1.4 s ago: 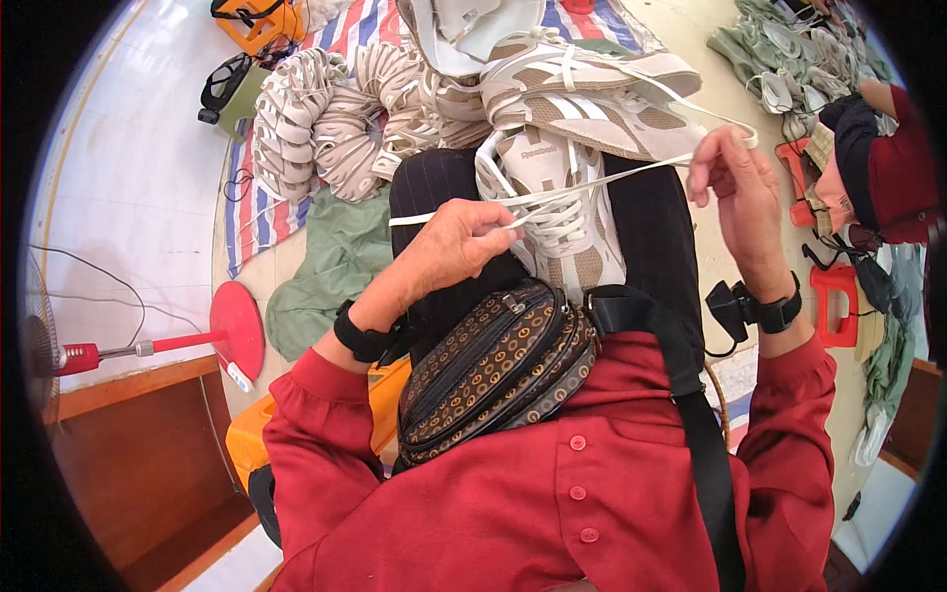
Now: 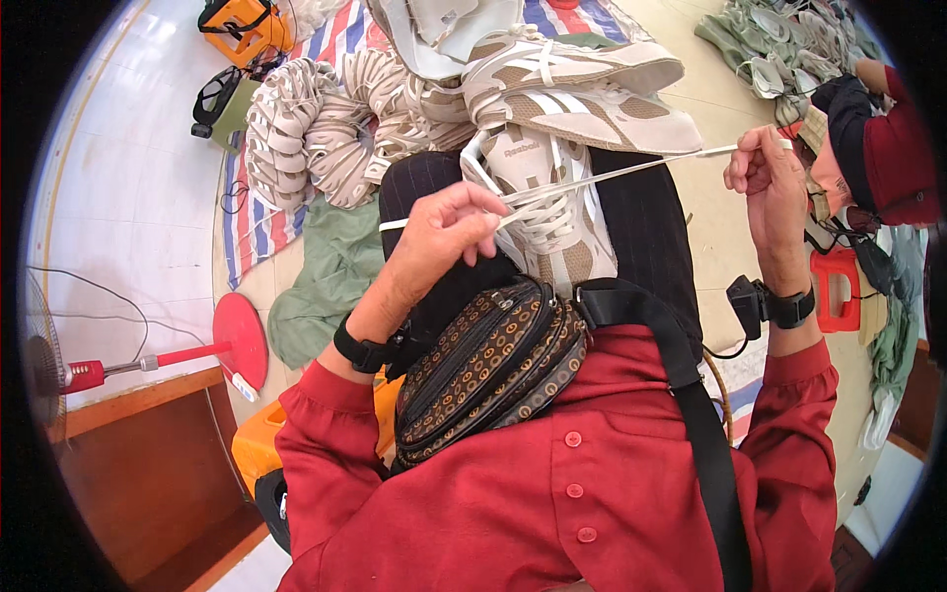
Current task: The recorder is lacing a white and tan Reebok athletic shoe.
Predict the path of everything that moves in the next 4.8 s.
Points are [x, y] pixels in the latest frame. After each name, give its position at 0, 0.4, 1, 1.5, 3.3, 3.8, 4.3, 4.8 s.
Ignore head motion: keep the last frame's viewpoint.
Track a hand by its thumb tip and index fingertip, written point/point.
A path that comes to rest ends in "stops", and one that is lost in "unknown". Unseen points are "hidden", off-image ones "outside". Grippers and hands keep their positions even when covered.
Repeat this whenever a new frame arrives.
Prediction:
white shoelace: [580, 182] [580, 182] [579, 181] [584, 180] [540, 197] [535, 190] [545, 191] [535, 191]
left hand: [490, 219]/[497, 209] [506, 231]/[505, 240] [500, 245]/[504, 234] [504, 226]/[518, 201] [444, 193]/[452, 187] [454, 189]/[463, 183] [463, 189]/[469, 176] [465, 223]/[470, 206]
right hand: [773, 129]/[744, 145] [768, 127]/[740, 145] [839, 121]/[827, 132] [844, 119]/[839, 131] unknown

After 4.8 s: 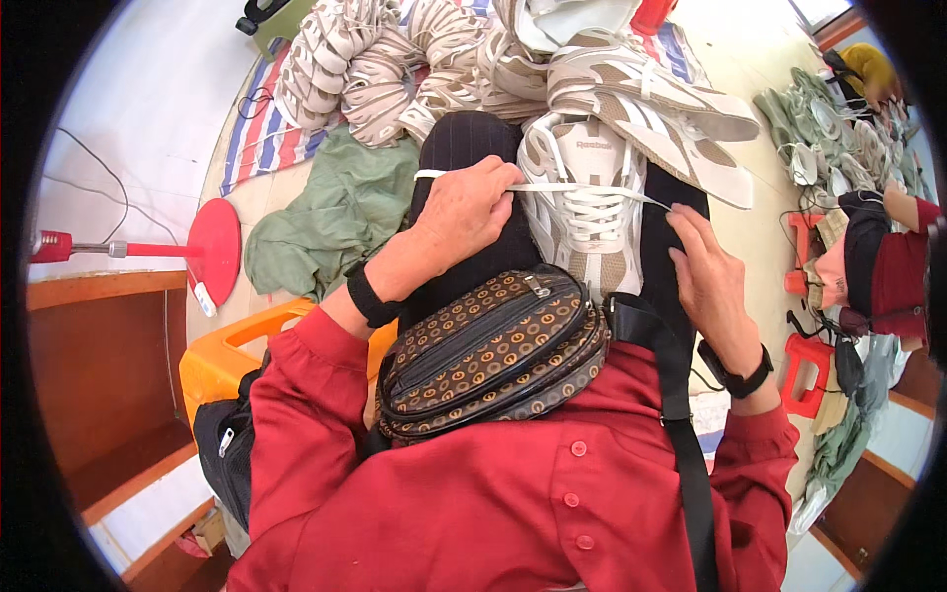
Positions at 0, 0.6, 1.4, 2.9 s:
white shoelace: [586, 189] [586, 189] [606, 183] [621, 228]
left hand: [506, 196]/[516, 181] [490, 186]/[492, 176] [547, 178]/[577, 164] [610, 225]/[613, 222]
right hand: [679, 257]/[671, 222] [665, 213]/[669, 205] [590, 190]/[577, 156] [644, 236]/[633, 194]

